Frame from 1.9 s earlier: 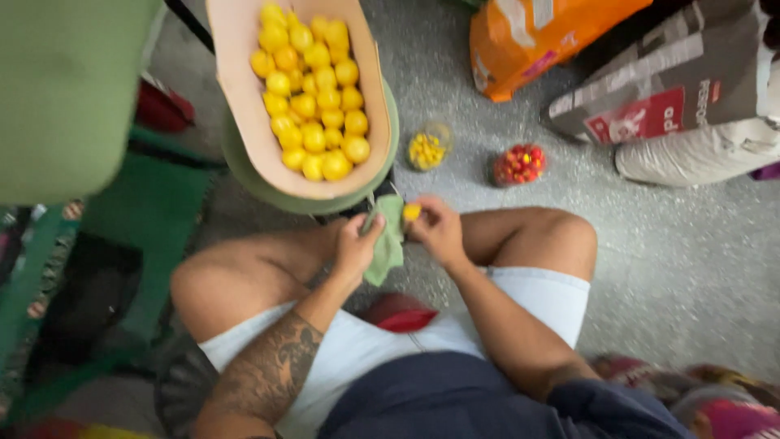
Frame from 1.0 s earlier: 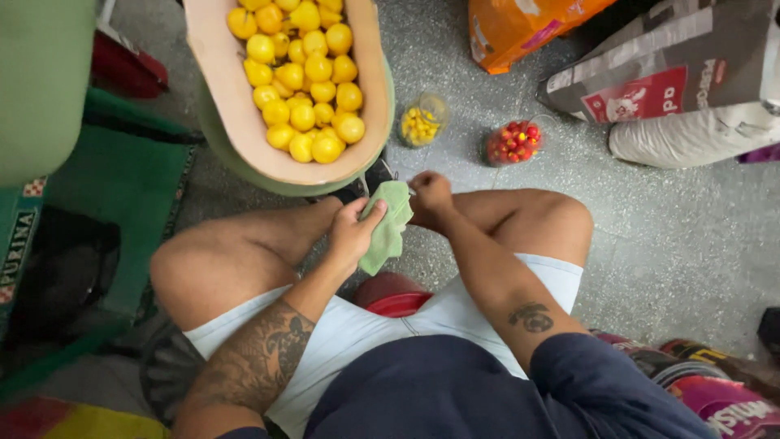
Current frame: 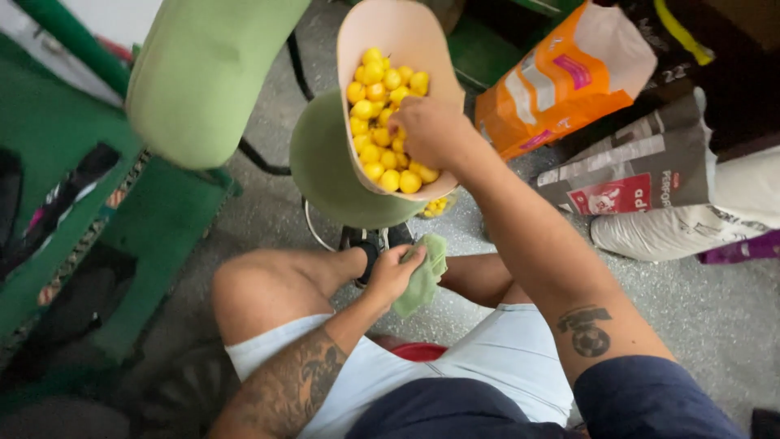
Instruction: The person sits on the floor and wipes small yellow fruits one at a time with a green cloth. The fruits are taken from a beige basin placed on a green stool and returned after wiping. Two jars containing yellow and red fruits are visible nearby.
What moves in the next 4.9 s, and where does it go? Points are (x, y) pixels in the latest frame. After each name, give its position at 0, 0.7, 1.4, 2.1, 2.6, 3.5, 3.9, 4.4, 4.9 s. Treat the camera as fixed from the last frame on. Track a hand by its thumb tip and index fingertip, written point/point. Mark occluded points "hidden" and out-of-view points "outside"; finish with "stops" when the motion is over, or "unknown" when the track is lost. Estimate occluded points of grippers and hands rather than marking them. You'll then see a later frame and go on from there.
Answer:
green cloth: (423, 276) (415, 271) (414, 272) (417, 269) (420, 269) (413, 264) (415, 266) (426, 256) (419, 261)
small yellow fruit: hidden (442, 254) (428, 251) stops
left hand: (427, 249)/(427, 254) (409, 244)/(408, 242) (416, 247)/(411, 248) (423, 244)/(417, 245) (429, 245)/(421, 244) (419, 242)/(412, 243) (426, 244)/(417, 244) (432, 247)/(424, 235) (425, 244)/(417, 238)
right hand: (407, 142)/(397, 133) (433, 261)/(438, 245) (433, 257)/(432, 240) (427, 256)/(429, 241) (430, 258)/(429, 239) (428, 254)/(428, 238) (425, 258)/(425, 240) (431, 251)/(432, 239) (432, 252)/(431, 235)

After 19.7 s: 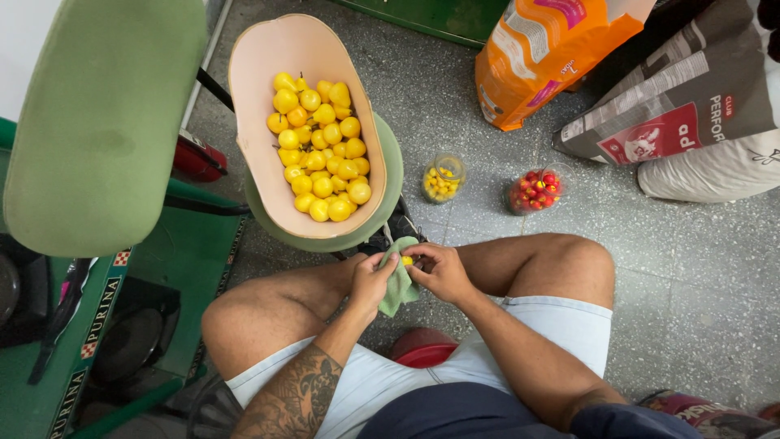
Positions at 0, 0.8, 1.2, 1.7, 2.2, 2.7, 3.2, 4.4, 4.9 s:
small yellow fruit: (407, 261) (407, 260) (407, 260) (407, 257) (408, 258) (407, 261) (401, 262) (395, 258) (429, 232)
right hand: (406, 268)/(404, 254) (406, 264)/(401, 254) (407, 265)/(402, 253) (409, 261)/(401, 249) (410, 265)/(403, 248) (407, 270)/(401, 253) (402, 268)/(397, 253) (406, 272)/(399, 249) (434, 229)/(432, 229)

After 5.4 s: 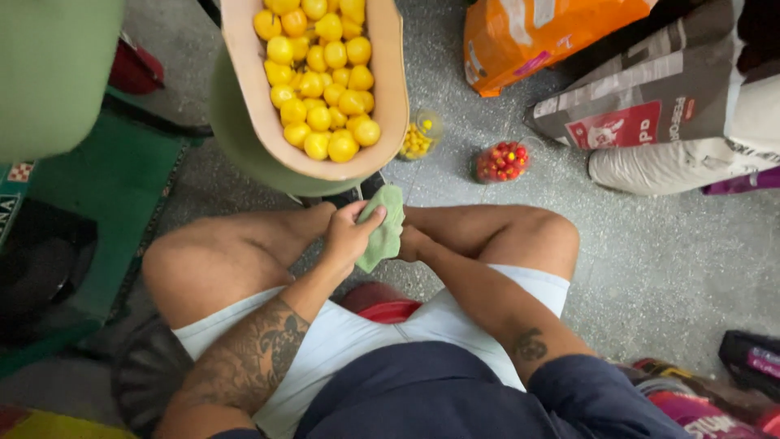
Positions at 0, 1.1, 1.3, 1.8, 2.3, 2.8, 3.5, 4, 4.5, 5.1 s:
green cloth: (383, 228) (368, 236) (367, 238) (377, 239) (360, 225) (368, 227) (369, 231) (368, 235) (370, 235) (377, 225)
small yellow fruit: hidden hidden (341, 44) (403, 228) (380, 213) (377, 211) (378, 211) (380, 213) (379, 213) (382, 206)
left hand: (385, 206)/(377, 202) (366, 207)/(367, 209) (365, 207)/(368, 208) (374, 216)/(375, 210) (357, 206)/(356, 201) (361, 209)/(365, 209) (377, 210)/(369, 206) (375, 208)/(369, 208) (376, 207)/(372, 210) (377, 205)/(376, 196)
right hand: (398, 222)/(401, 220) (324, 122)/(313, 107) (339, 55)/(320, 19) (396, 238)/(404, 213) (375, 220)/(378, 192) (383, 213)/(380, 194) (383, 219)/(380, 204) (375, 221)/(378, 204) (374, 223)/(378, 202) (380, 215)/(379, 197)

